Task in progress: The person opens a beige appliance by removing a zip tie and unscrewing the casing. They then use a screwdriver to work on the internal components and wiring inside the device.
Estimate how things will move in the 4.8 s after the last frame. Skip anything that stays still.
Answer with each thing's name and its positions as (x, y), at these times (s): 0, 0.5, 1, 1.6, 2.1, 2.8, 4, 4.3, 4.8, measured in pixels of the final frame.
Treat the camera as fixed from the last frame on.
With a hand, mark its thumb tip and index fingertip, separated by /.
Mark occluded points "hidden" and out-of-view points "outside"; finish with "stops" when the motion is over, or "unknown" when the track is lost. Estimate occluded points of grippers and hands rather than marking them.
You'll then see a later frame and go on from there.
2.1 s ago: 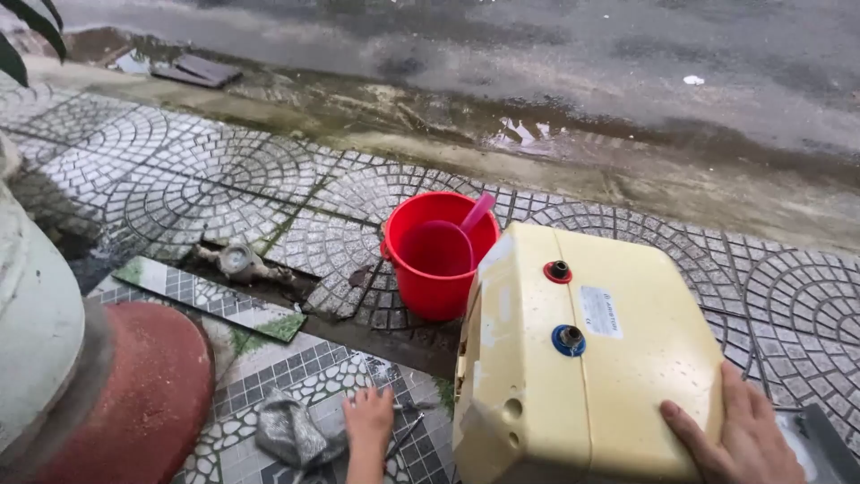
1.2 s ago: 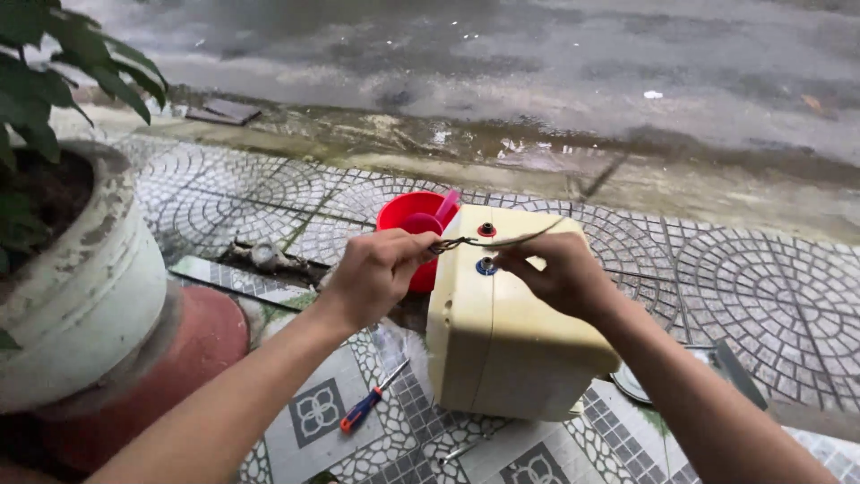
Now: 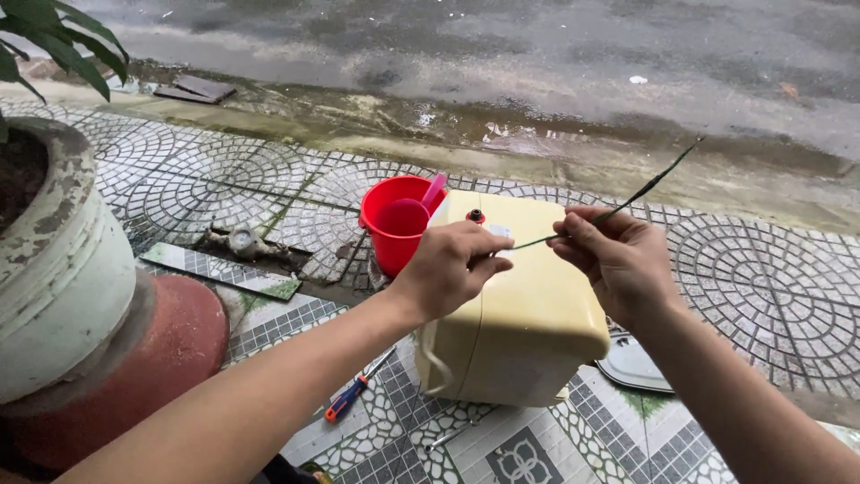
white cable with thin green wire end: (464, 263) (470, 265) (408, 317) (417, 318) (443, 313) (388, 321) (460, 278) (364, 344) (387, 329)
left hand: (507, 259)/(511, 241) (501, 266)/(508, 255) (494, 273)/(491, 259) (497, 289)/(494, 286) (486, 278)/(496, 278) (467, 307)/(484, 296) (478, 285)/(483, 285) (469, 264)/(471, 263) (478, 257)/(481, 267)
right hand: (568, 217)/(568, 212) (557, 229)/(557, 226) (497, 280)/(489, 266) (501, 285)/(488, 286) (501, 264)/(497, 274) (494, 285)/(488, 292) (504, 277)/(489, 282) (508, 238)/(487, 257) (509, 251)/(502, 247)

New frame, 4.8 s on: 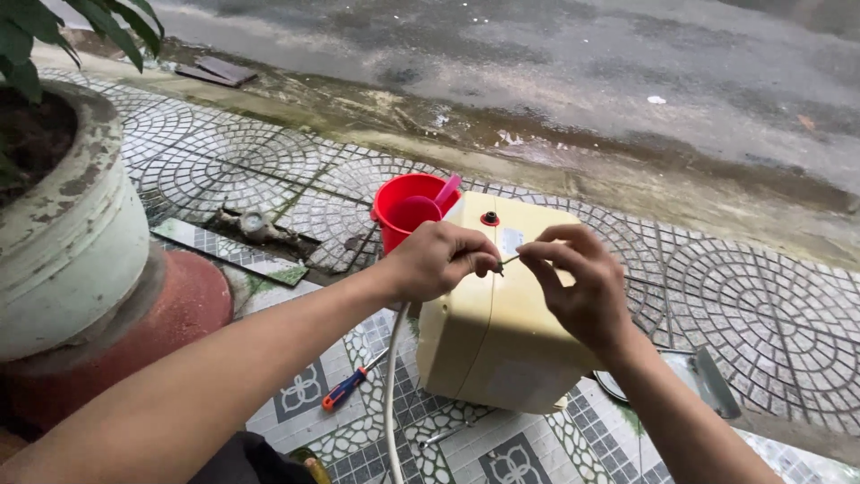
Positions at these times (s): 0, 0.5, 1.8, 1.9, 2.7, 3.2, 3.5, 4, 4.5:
white cable with thin green wire end: (399, 320) (401, 325) (399, 339) (417, 329) (506, 258) (424, 335) (509, 263) (394, 313) (406, 253)
left hand: (496, 257)/(497, 267) (505, 261)/(499, 283) (509, 254)/(492, 276) (499, 263)/(490, 286) (502, 251)/(497, 263) (498, 249)/(497, 256) (508, 264)/(496, 261) (491, 283)/(485, 287) (477, 260)/(486, 257)
right hand: (527, 254)/(521, 249) (512, 271)/(508, 266) (515, 248)/(512, 254) (512, 259)/(510, 260) (520, 258)/(516, 266) (519, 252)/(512, 252) (521, 259)/(516, 256) (513, 278)/(502, 277) (518, 270)/(514, 270)

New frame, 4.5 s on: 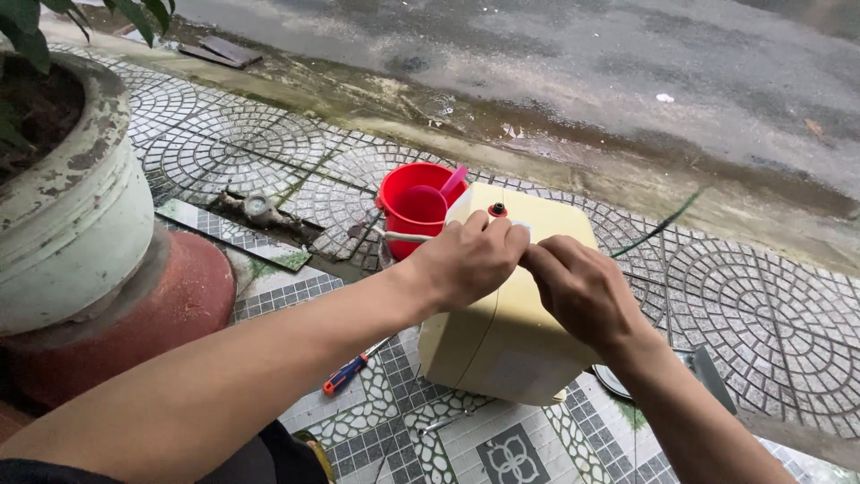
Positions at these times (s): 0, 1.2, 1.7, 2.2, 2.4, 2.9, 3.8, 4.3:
white cable with thin green wire end: (419, 239) (497, 271) (377, 300) (372, 352) (385, 348) (399, 354) (413, 355) (409, 360)
left hand: (490, 249)/(500, 246) (490, 272)/(489, 275) (417, 251)/(422, 249) (409, 281)/(408, 276) (421, 273)/(419, 272) (445, 276)/(445, 279) (441, 280)/(444, 282) (444, 274)/(438, 286)
right hand: (532, 261)/(528, 260) (505, 274)/(502, 270) (607, 288)/(622, 299) (606, 304)/(604, 336) (605, 303)/(605, 338) (604, 300)/(605, 337) (617, 303)/(605, 339) (616, 304)/(602, 339)

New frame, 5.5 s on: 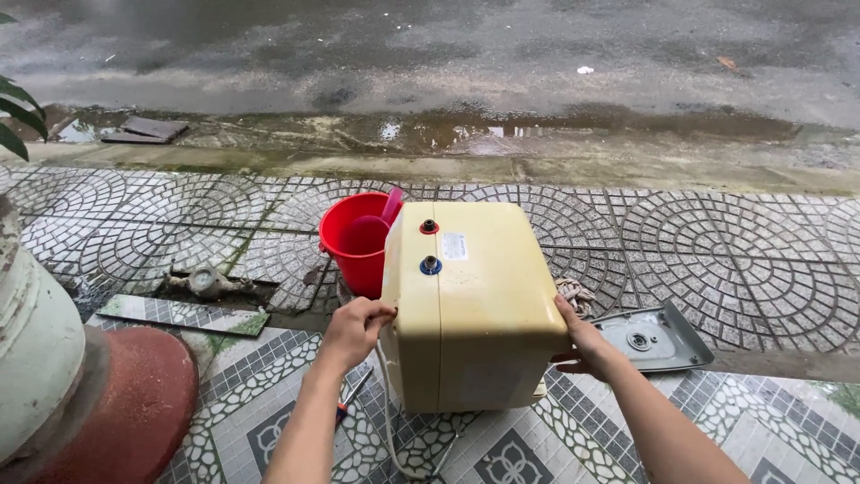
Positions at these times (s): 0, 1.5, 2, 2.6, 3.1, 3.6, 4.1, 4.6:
white cable with thin green wire end: (387, 397) (376, 356) (383, 364) (386, 370) (391, 385) (391, 398) (394, 404) (405, 397)
left hand: (387, 312)/(394, 315) (382, 302)/(386, 310) (383, 325)/(388, 312) (380, 311)/(385, 319) (379, 324)/(392, 311) (383, 322)/(393, 314) (390, 314)/(378, 320) (385, 308)/(378, 323)

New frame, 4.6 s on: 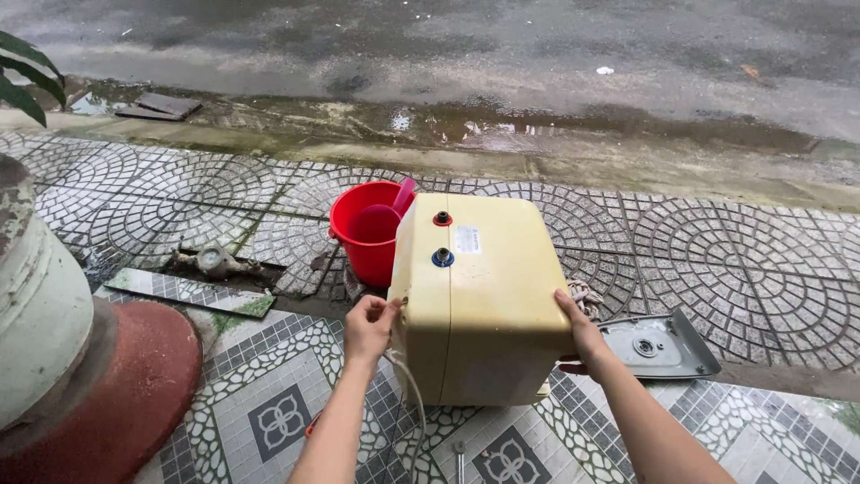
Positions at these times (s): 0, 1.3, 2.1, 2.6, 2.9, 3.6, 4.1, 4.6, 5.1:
white cable with thin green wire end: (414, 387) (390, 311) (391, 313) (354, 403) (351, 382) (357, 381) (391, 305) (357, 383) (393, 303)
left hand: (399, 298)/(391, 312) (392, 317)/(396, 306) (389, 315)/(395, 307) (400, 306)/(402, 300) (389, 315)/(400, 294) (391, 317)/(402, 299) (392, 307)/(399, 295) (405, 309)/(407, 302) (390, 307)/(393, 299)

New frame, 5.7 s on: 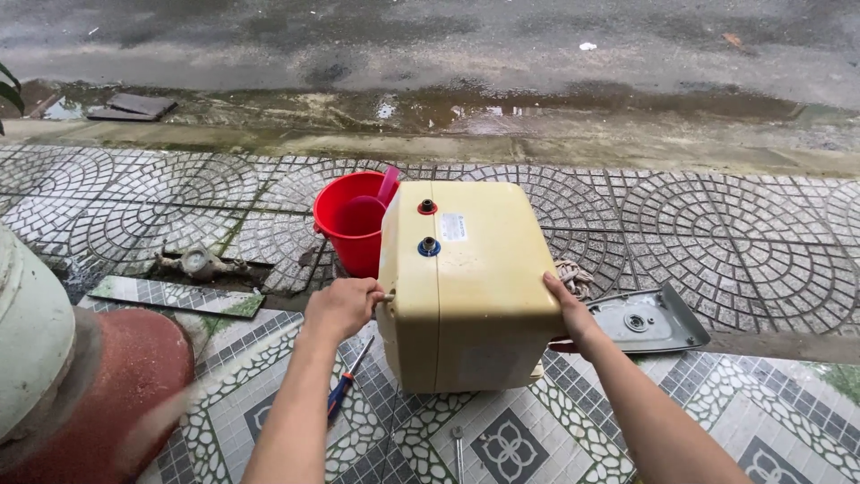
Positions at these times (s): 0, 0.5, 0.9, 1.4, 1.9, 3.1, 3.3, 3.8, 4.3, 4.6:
white cable with thin green wire end: (242, 356) (381, 292) (338, 371) (254, 313) (334, 359) (383, 301) (381, 295) (247, 314) (264, 288) (384, 294)
left hand: (380, 291)/(378, 304) (384, 299)/(388, 290) (389, 297)/(388, 296) (389, 290)/(386, 309) (390, 319)/(383, 299) (393, 306)/(384, 299) (387, 304)/(385, 293) (393, 306)/(385, 298) (387, 294)/(388, 302) (383, 290)/(386, 307)

